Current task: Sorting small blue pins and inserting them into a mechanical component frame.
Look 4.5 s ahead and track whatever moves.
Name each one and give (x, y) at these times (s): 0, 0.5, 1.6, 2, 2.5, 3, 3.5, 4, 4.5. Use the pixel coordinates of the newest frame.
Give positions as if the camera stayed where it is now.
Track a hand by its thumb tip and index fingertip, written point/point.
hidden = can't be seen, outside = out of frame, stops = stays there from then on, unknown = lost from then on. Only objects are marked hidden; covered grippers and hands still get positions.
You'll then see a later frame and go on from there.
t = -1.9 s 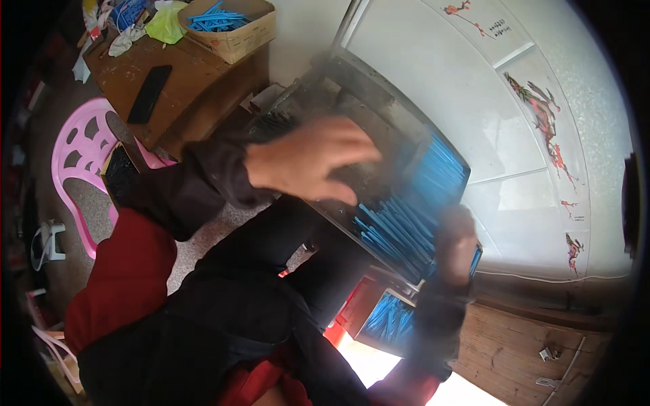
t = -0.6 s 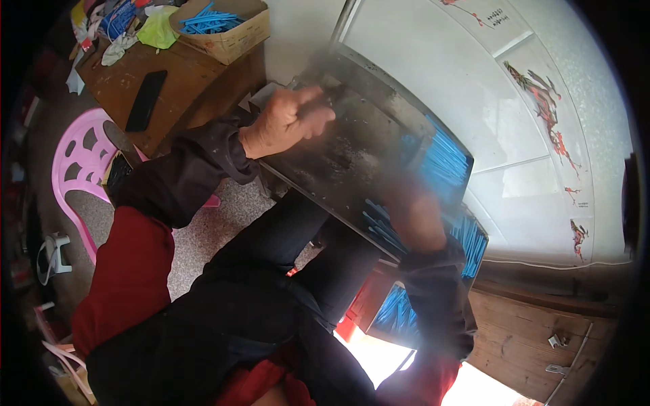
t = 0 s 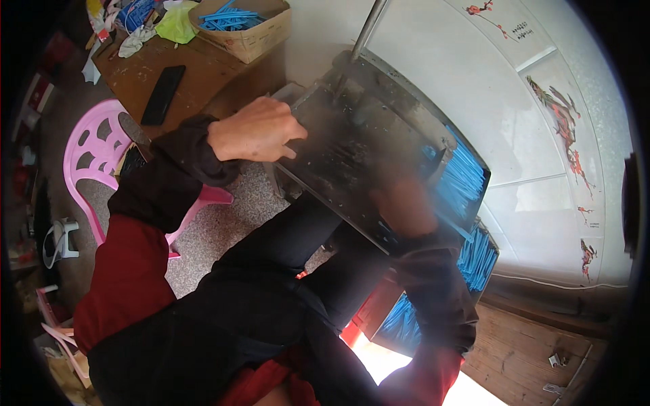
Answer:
bunch of thin black pins: (328, 107) (330, 111) (397, 136) (398, 143) (397, 136) (419, 157) (400, 147) (398, 140) (397, 142)
single blue plastic stick: hidden hidden hidden hidden (428, 193) outside hidden hidden hidden
left hand: (286, 153)/(295, 138) (366, 122)/(360, 126) (418, 153)/(419, 149) (416, 160)/(417, 157) (421, 153)/(426, 146) (435, 169)/(431, 178) (423, 164)/(425, 164) (418, 157)/(422, 153) (423, 158)/(427, 154)
right hand: (378, 194)/(382, 170) (421, 205)/(422, 191) (435, 178)/(434, 175) (440, 182)/(442, 180) (432, 206)/(435, 195) outside (446, 195)/(444, 190) (437, 176)/(436, 177) (444, 189)/(446, 179)

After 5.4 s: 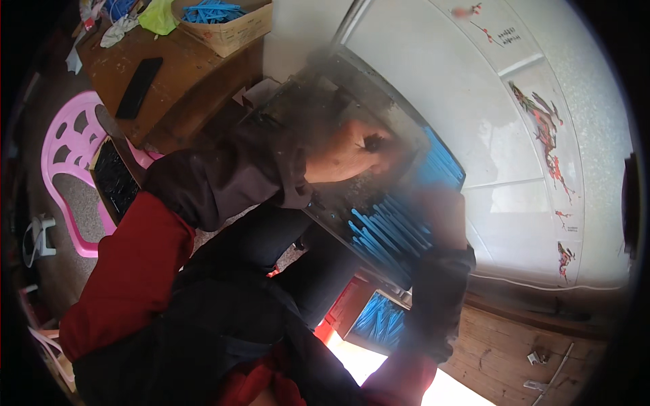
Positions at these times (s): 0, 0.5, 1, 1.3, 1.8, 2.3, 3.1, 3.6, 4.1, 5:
right hand: (419, 199)/(419, 193) (415, 183)/(414, 179) (417, 200)/(418, 199) (419, 185)/(423, 178) (418, 180)/(416, 185) (415, 176)/(415, 180) (419, 201)/(419, 201) (415, 184)/(418, 180) (425, 190)/(427, 187) (412, 179)/(411, 186)

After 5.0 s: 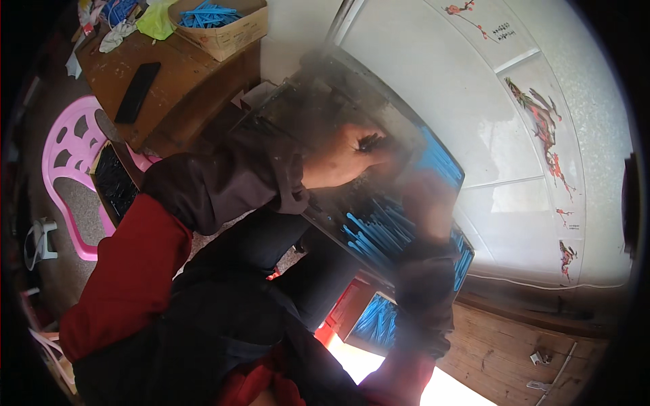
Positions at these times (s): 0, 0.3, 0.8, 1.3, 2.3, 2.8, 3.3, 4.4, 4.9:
right hand: (408, 177)/(407, 183) (418, 184)/(419, 185) (417, 178)/(420, 179) (407, 179)/(404, 185) (421, 182)/(423, 176) (409, 176)/(408, 176) (419, 176)/(422, 175) (414, 177)/(414, 175) (421, 182)/(424, 177)

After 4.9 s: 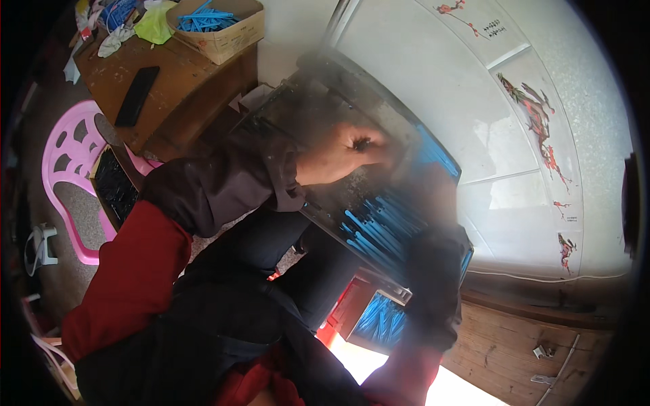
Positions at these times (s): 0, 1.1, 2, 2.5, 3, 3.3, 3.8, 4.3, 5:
right hand: (416, 178)/(418, 173) (407, 174)/(405, 170) (416, 171)/(416, 165) (404, 170)/(405, 172) (419, 167)/(420, 158) (415, 172)/(414, 165) (417, 175)/(415, 175) (421, 173)/(422, 166) (404, 172)/(403, 176)

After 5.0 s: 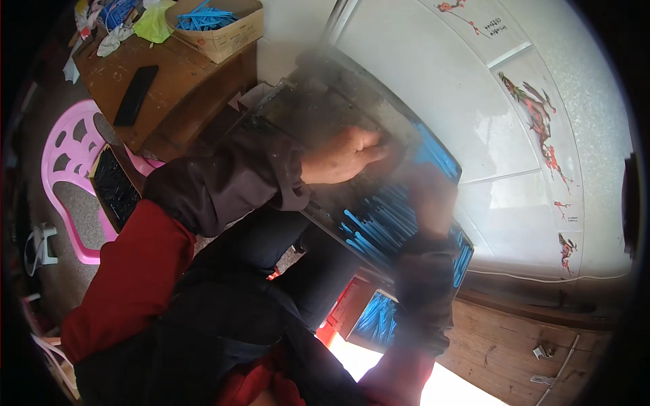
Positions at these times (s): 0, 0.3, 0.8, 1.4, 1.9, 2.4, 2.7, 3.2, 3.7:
bundle of blue plastic sticks: (381, 221) (381, 221) (381, 221) (381, 221) (381, 221) (400, 243) (404, 246) (428, 209) (491, 272)
left hand: (383, 153)/(389, 150) (386, 156)/(388, 158) (390, 154)/(386, 162) (383, 153)/(386, 152) (379, 197)/(386, 154) (388, 215)/(388, 171) (351, 226)/(355, 211) (397, 204)/(396, 208) (436, 243)/(451, 193)
right hand: (406, 172)/(405, 176) (404, 169)/(407, 171) (426, 180)/(428, 178) (413, 182)/(411, 168) (416, 192)/(422, 182) (371, 249)/(403, 195) (370, 239)/(406, 190) (382, 194)/(414, 168) (414, 209)/(479, 203)

